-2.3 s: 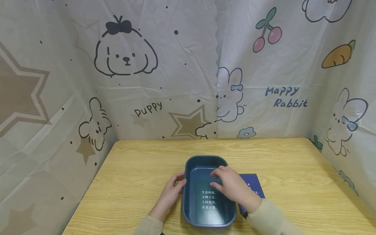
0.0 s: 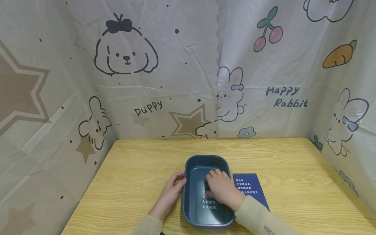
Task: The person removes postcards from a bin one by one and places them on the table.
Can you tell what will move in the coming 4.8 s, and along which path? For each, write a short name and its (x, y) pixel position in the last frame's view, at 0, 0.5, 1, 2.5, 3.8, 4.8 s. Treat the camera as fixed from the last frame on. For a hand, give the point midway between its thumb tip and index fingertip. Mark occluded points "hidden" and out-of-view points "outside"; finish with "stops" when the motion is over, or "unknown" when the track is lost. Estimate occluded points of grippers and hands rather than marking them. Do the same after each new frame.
green postcard with four lines of white text: (209, 202) (209, 201) (209, 198) (240, 177) (251, 189) (251, 192)
right hand: (200, 185) (199, 181) (202, 175) (232, 154) (238, 168) (237, 171)

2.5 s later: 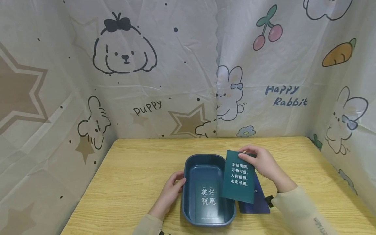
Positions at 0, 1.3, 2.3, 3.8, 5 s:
green postcard with four lines of white text: (239, 176) (250, 188) (250, 191) stops
right hand: (232, 153) (238, 168) (237, 171) stops

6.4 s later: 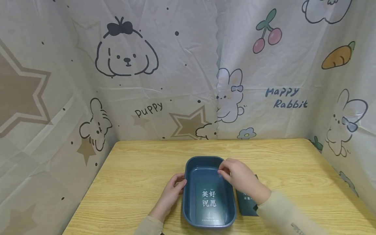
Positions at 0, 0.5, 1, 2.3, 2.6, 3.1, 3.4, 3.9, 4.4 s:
green postcard with four large white characters: (209, 202) (209, 202) (209, 202) (209, 202) (209, 202) (209, 201) (209, 200) (210, 198) (215, 192)
right hand: (214, 170) (202, 181) (202, 184) (203, 187) (203, 186) (202, 184) (201, 182) (203, 176) (208, 168)

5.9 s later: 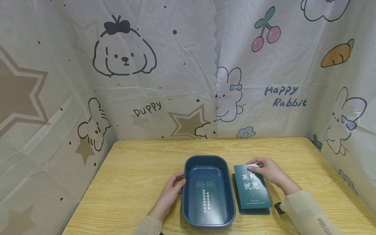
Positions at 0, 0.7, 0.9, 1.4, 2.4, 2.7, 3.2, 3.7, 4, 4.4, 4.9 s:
green postcard with four large white characters: (251, 185) (250, 190) stops
right hand: (241, 164) (239, 168) (239, 169) (240, 172) (241, 173) (241, 174) (241, 173) (242, 174) (242, 173) (239, 169) (223, 168)

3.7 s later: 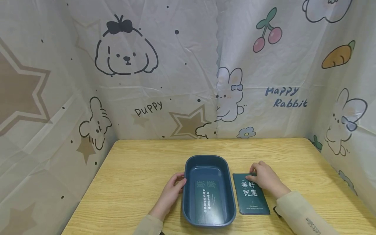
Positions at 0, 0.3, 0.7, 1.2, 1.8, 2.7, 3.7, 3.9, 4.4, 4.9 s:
right hand: (242, 173) (242, 173) (239, 169) (224, 168) (206, 175) (202, 185) (203, 186) (203, 185) (202, 180) (202, 174)

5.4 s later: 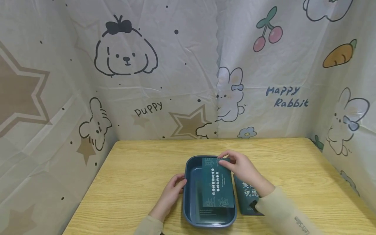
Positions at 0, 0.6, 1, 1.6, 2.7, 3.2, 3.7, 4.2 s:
green postcard with sideways text and patterns: (217, 181) (246, 174) (256, 180) (253, 189) (252, 192) stops
right hand: (213, 159) (240, 151) (249, 158) (243, 168) (242, 171) stops

